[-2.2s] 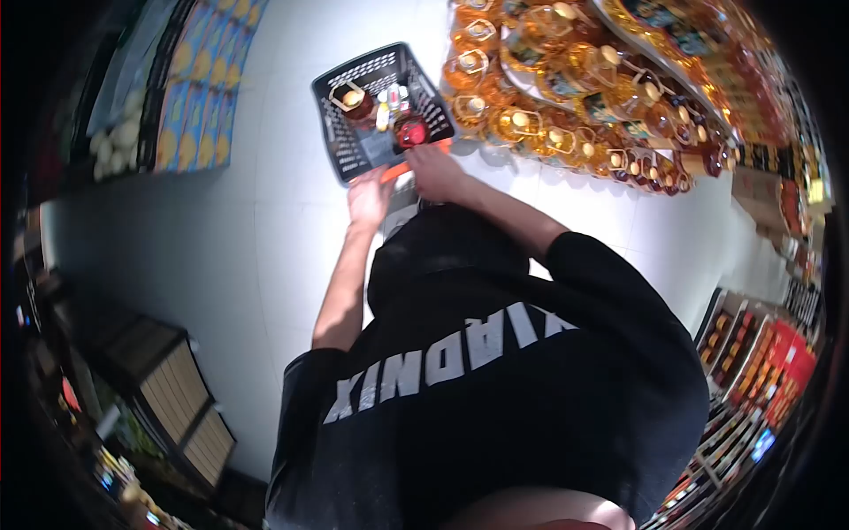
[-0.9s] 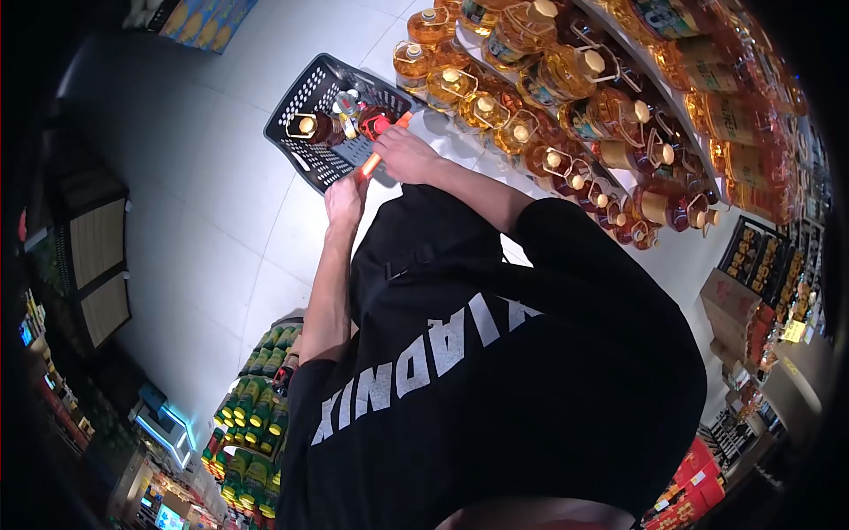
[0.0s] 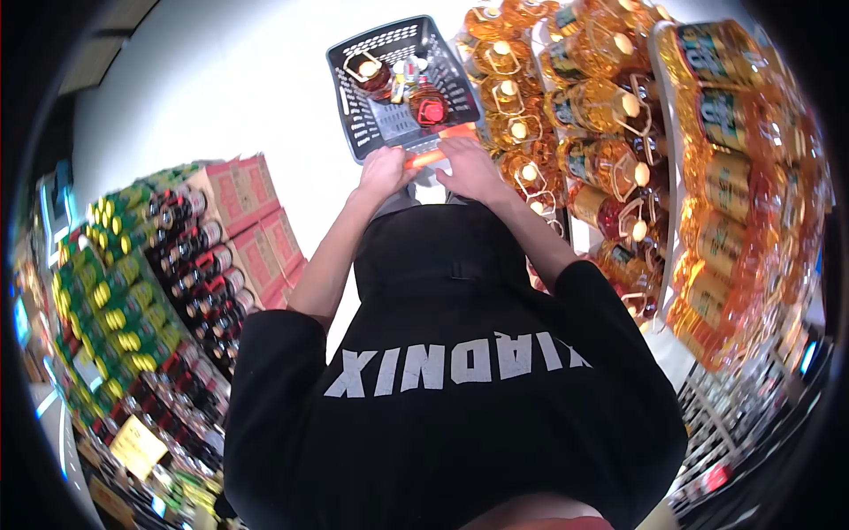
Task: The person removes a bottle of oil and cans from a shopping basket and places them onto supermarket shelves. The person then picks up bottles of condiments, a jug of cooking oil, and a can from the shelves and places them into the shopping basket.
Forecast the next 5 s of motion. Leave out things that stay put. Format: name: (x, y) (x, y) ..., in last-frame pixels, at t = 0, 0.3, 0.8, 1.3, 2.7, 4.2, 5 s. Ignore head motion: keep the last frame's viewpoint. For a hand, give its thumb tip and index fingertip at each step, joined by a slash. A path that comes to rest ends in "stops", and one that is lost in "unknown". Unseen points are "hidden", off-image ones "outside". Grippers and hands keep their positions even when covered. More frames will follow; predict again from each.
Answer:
black shopping basket with orange handle: (402, 90) (415, 119) (413, 137) (414, 126) stops
amber oil jug with gold cap: (373, 77) (373, 77) (373, 77) (373, 77) (380, 112) (570, 357) (577, 265)
left hand: (418, 171)/(412, 160) (431, 214)/(426, 200) (435, 237)/(431, 224) (398, 155)/(399, 152) (359, 135)/(352, 150) (625, 423)/(606, 421) (594, 310)/(598, 304)
right hand: (440, 170)/(443, 148) (453, 199)/(460, 191) (427, 229)/(438, 220) (403, 159)/(405, 166) (409, 121)/(405, 142) (555, 344)/(563, 317) (581, 287)/(586, 268)

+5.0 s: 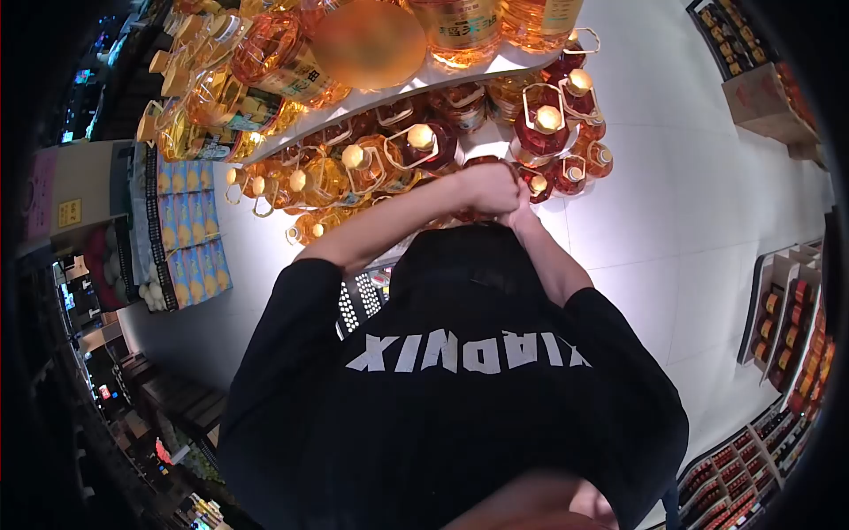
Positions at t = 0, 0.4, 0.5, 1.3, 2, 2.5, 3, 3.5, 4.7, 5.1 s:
black shopping basket with orange handle: (361, 299) (361, 299) (361, 299) (361, 299) (376, 314) (380, 315) (406, 309) (447, 301) (564, 279) (597, 270)
amber oil jug with gold cap: (484, 188) (491, 152) (491, 153) (486, 145) (499, 126) stops
left hand: (501, 208)/(494, 202) (500, 156)/(492, 150) (501, 151)/(494, 144) (486, 158)/(459, 143) (414, 346)/(403, 345) (420, 341)/(416, 340) (473, 327)/(467, 330) (527, 316)/(521, 317) (658, 291)/(650, 296) (690, 272)/(682, 277)
right hand: (521, 175)/(493, 170) (515, 144)/(488, 135) (516, 141)/(489, 132) (508, 147)/(489, 149) (410, 335)/(393, 326) (417, 336)/(403, 329) (477, 316)/(454, 315) (528, 306)/(520, 301) (663, 274)/(658, 273) (694, 255)/(687, 252)

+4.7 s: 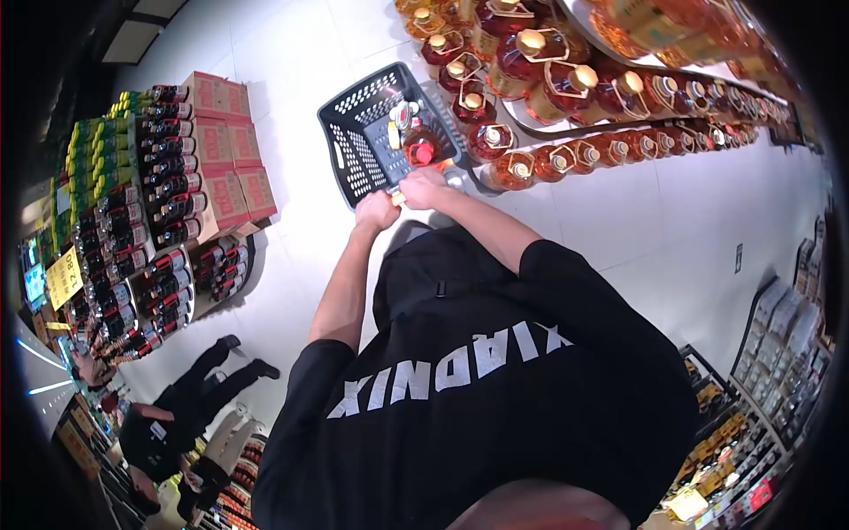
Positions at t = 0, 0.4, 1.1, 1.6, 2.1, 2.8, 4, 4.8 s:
black shopping basket with orange handle: (386, 138) (410, 223) (513, 275) (583, 330) (657, 339) (752, 306) (805, 263) (820, 271)
left hand: (395, 207)/(388, 206) (428, 254)/(420, 250) (500, 306)/(489, 309) (569, 304)/(555, 308) (635, 301)/(622, 303) (702, 285)/(692, 289) (765, 260)/(759, 265) (781, 262)/(778, 266)
right hand: (415, 199)/(415, 197) (450, 249)/(450, 242) (512, 302)/(509, 293) (570, 301)/(562, 292) (640, 292)/(632, 288) (717, 284)/(711, 280) (770, 261)/(767, 257) (786, 261)/(784, 257)

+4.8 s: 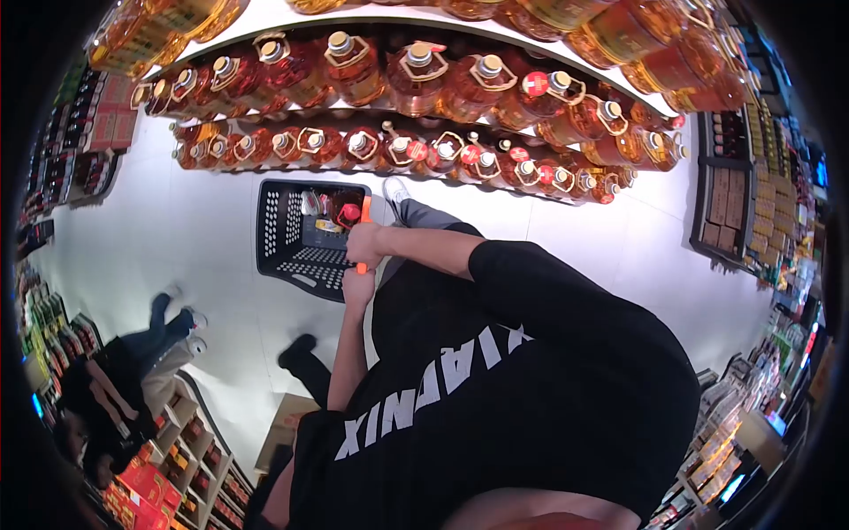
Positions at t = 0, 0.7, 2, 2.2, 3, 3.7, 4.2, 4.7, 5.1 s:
black shopping basket with orange handle: (310, 237) (365, 225) (361, 234) (355, 236) (382, 241) (477, 255) (562, 259) (621, 264) (660, 266)
left hand: (370, 269)/(366, 276) (403, 261)/(402, 270) (441, 273)/(431, 277) (441, 274)/(433, 280) (479, 271)/(468, 279) (549, 267)/(537, 273) (604, 273)/(591, 280) (650, 275)/(639, 281) (677, 272)/(667, 278)
right hand: (372, 266)/(366, 257) (413, 250)/(405, 243) (447, 253)/(437, 248) (444, 261)/(439, 254) (481, 257)/(476, 252) (557, 258)/(549, 254) (612, 262)/(608, 258) (651, 267)/(647, 262) (679, 267)/(676, 263)

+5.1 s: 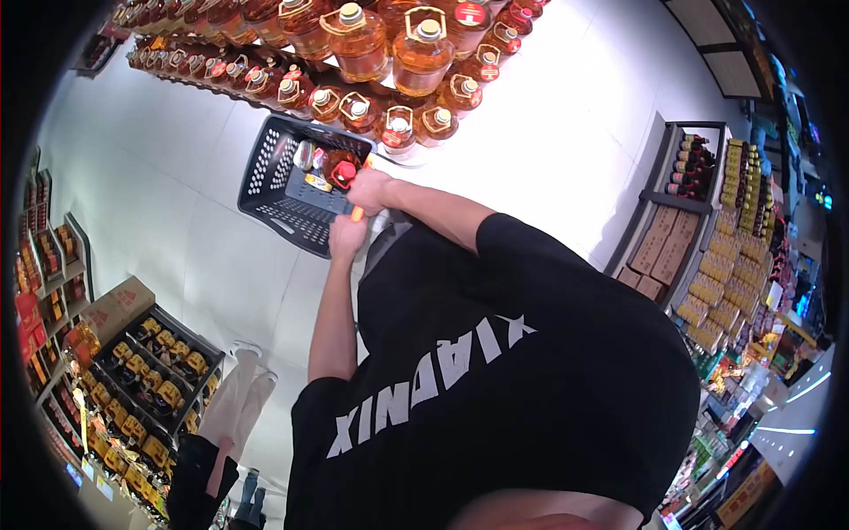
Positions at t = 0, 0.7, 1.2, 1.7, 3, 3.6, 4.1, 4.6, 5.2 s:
black shopping basket with orange handle: (304, 183) (409, 229) (494, 267) (554, 297) (631, 347) (630, 354) (629, 353) (629, 344) (629, 344)
oval fish can with yellow label: hidden hidden (406, 209) (406, 209) (406, 209) (406, 209) (406, 209) (406, 209) (580, 317)
left hand: (364, 216)/(354, 224) (493, 280)/(477, 277) (566, 309)/(553, 311) (603, 333)/(593, 336) (651, 369)/(644, 371) (657, 375)/(650, 376) (659, 380)/(653, 375) (625, 377)/(621, 378) (579, 324)/(573, 322)
right hand: (368, 208)/(368, 201) (503, 272)/(498, 266) (573, 304)/(571, 299) (608, 329)/(606, 325) (659, 371)/(660, 366) (662, 374)/(661, 369) (662, 375)/(661, 371) (657, 381)/(653, 368) (584, 327)/(582, 327)

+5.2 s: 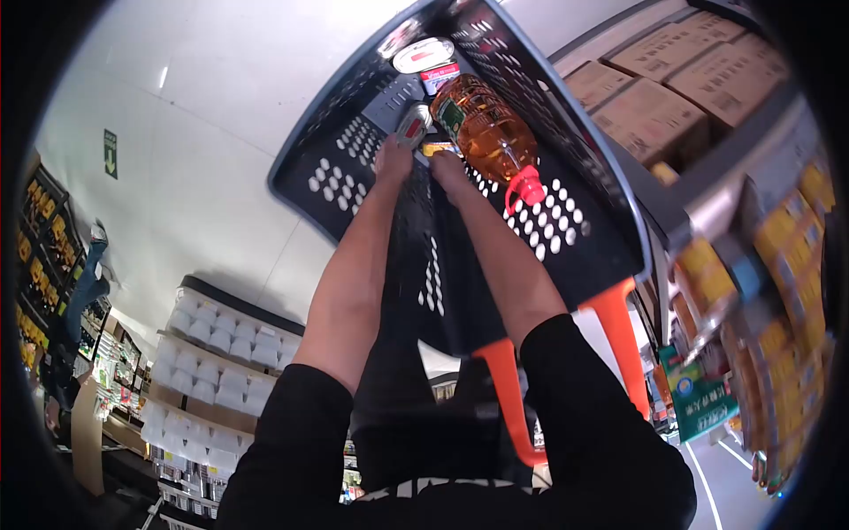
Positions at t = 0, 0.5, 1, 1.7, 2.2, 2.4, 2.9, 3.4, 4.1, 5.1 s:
oval fish can with yellow label: (414, 126) (413, 122) (457, 370) (627, 521) (629, 493) (662, 483) (724, 465) (748, 432) (766, 402) (771, 398)
left hand: (402, 142)/(395, 135) (413, 132)/(398, 123) (469, 404)/(454, 347) outside (633, 517)/(660, 488) (669, 519)/(687, 489) (722, 503)/(749, 472) (735, 475)/(770, 452) (758, 442)/(787, 422) (615, 455)/(621, 462)
right hand: (426, 159)/(426, 159) (416, 133)/(418, 125) (449, 505)/(527, 466) outside (645, 517)/(656, 500) (676, 498)/(678, 489) (713, 498)/(730, 473) (727, 471)/(755, 441) (746, 445)/(772, 421) (642, 461)/(654, 456)

